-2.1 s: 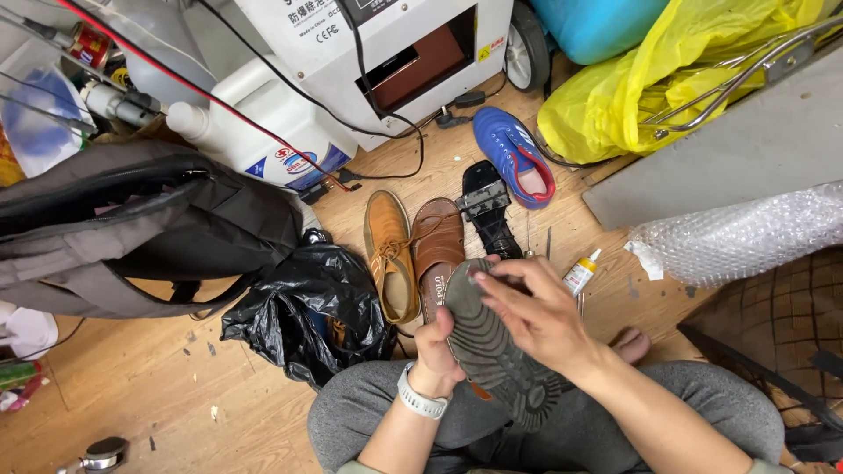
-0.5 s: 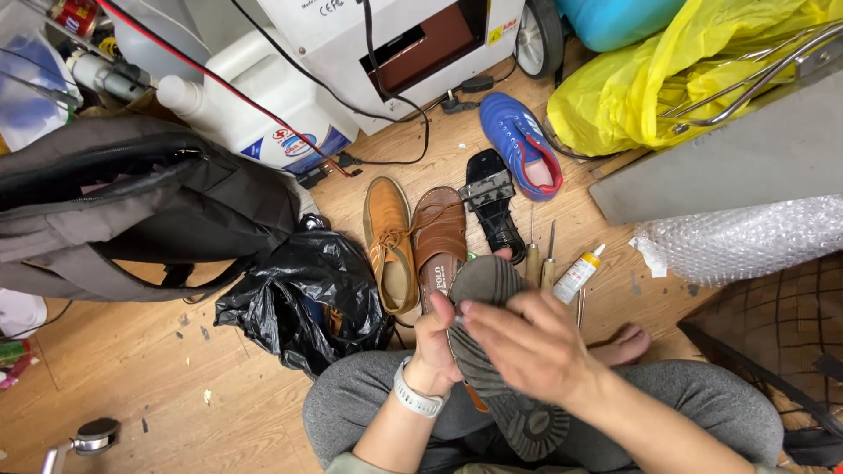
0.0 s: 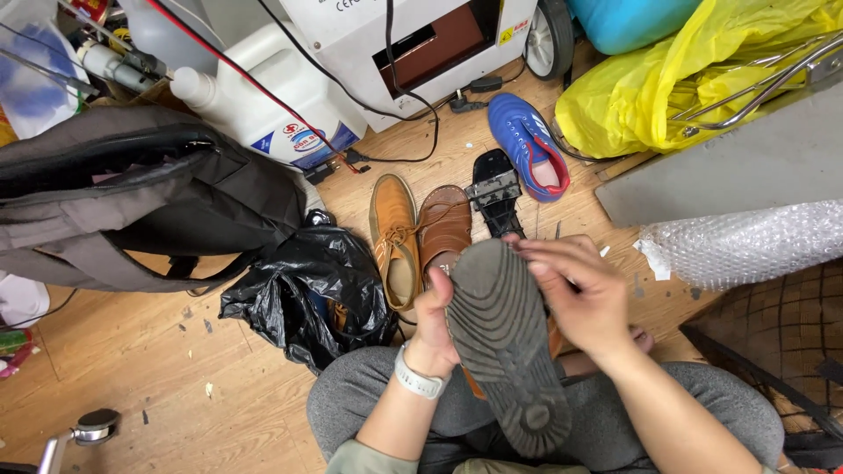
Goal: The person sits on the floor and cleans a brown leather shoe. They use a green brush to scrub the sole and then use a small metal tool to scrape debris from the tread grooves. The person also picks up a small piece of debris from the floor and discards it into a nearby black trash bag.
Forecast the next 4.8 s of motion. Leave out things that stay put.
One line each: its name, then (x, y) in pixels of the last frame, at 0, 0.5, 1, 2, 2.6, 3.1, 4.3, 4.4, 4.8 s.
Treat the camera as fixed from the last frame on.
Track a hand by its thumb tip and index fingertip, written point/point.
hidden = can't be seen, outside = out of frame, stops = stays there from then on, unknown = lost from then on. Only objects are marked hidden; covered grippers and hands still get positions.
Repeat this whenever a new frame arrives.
brown leather shoe with gray treaded sole: (510, 350) (495, 292) (501, 316) (511, 328) (518, 332) (516, 331) stops
small piece of sandpaper: (515, 244) (531, 288) (557, 245) (515, 262) (517, 266) (526, 254) (514, 274) (554, 227) (562, 224)
left hand: (428, 257)/(502, 242) (403, 282)/(437, 242) (483, 333)/(491, 289) (500, 347)/(510, 305) (501, 347)/(512, 301) (505, 350)/(517, 301) (507, 353)/(516, 303) (503, 350)/(514, 299) (501, 346)/(515, 298)
right hand: (530, 262)/(518, 257) (533, 276)/(525, 271) (579, 262)/(571, 259) (528, 276)/(519, 275) (537, 279)/(530, 271) (543, 273)/(532, 268) (527, 282)/(522, 281) (567, 238)/(562, 235) (576, 241)/(570, 228)

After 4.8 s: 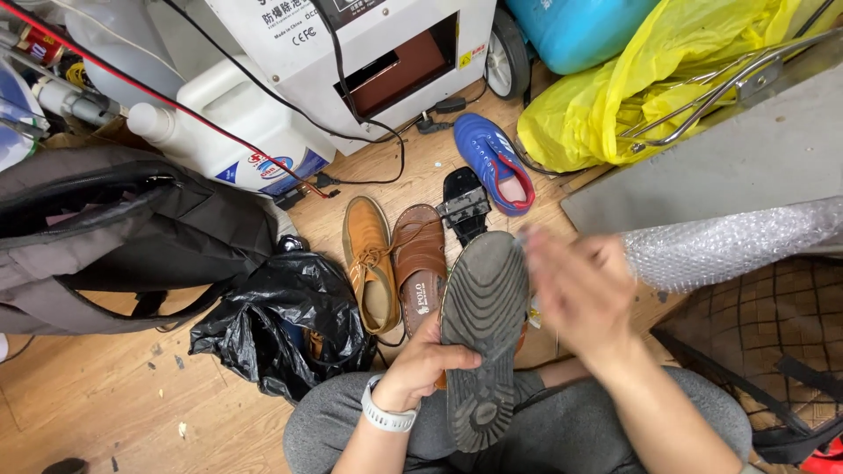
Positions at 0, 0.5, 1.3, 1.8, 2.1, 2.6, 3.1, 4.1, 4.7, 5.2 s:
brown leather shoe with gray treaded sole: (483, 341) (486, 341) (480, 338) (482, 343) (485, 342) (486, 347) (481, 305) (487, 312) (488, 305) (498, 303)
small piece of sandpaper: (520, 241) (497, 240) (485, 273) (480, 294) (482, 285) (492, 271) (485, 301) (498, 301) (514, 269) (527, 241)
left hand: (473, 362)/(484, 313) (477, 362)/(487, 314) (473, 362)/(480, 316) (471, 369)/(480, 320) (472, 367)/(484, 320) (483, 373)/(497, 323) (472, 360)/(485, 279) (474, 363)/(495, 282) (479, 355)/(492, 282) (483, 342)/(499, 283)
right hand: (535, 257)/(527, 244) (515, 251)/(503, 242) (499, 286)/(491, 281) (497, 308)/(488, 302) (499, 297)/(491, 290) (504, 285)/(496, 278) (498, 299)/(490, 301) (512, 299)/(507, 301) (540, 270)/(538, 261) (539, 254)/(533, 246)

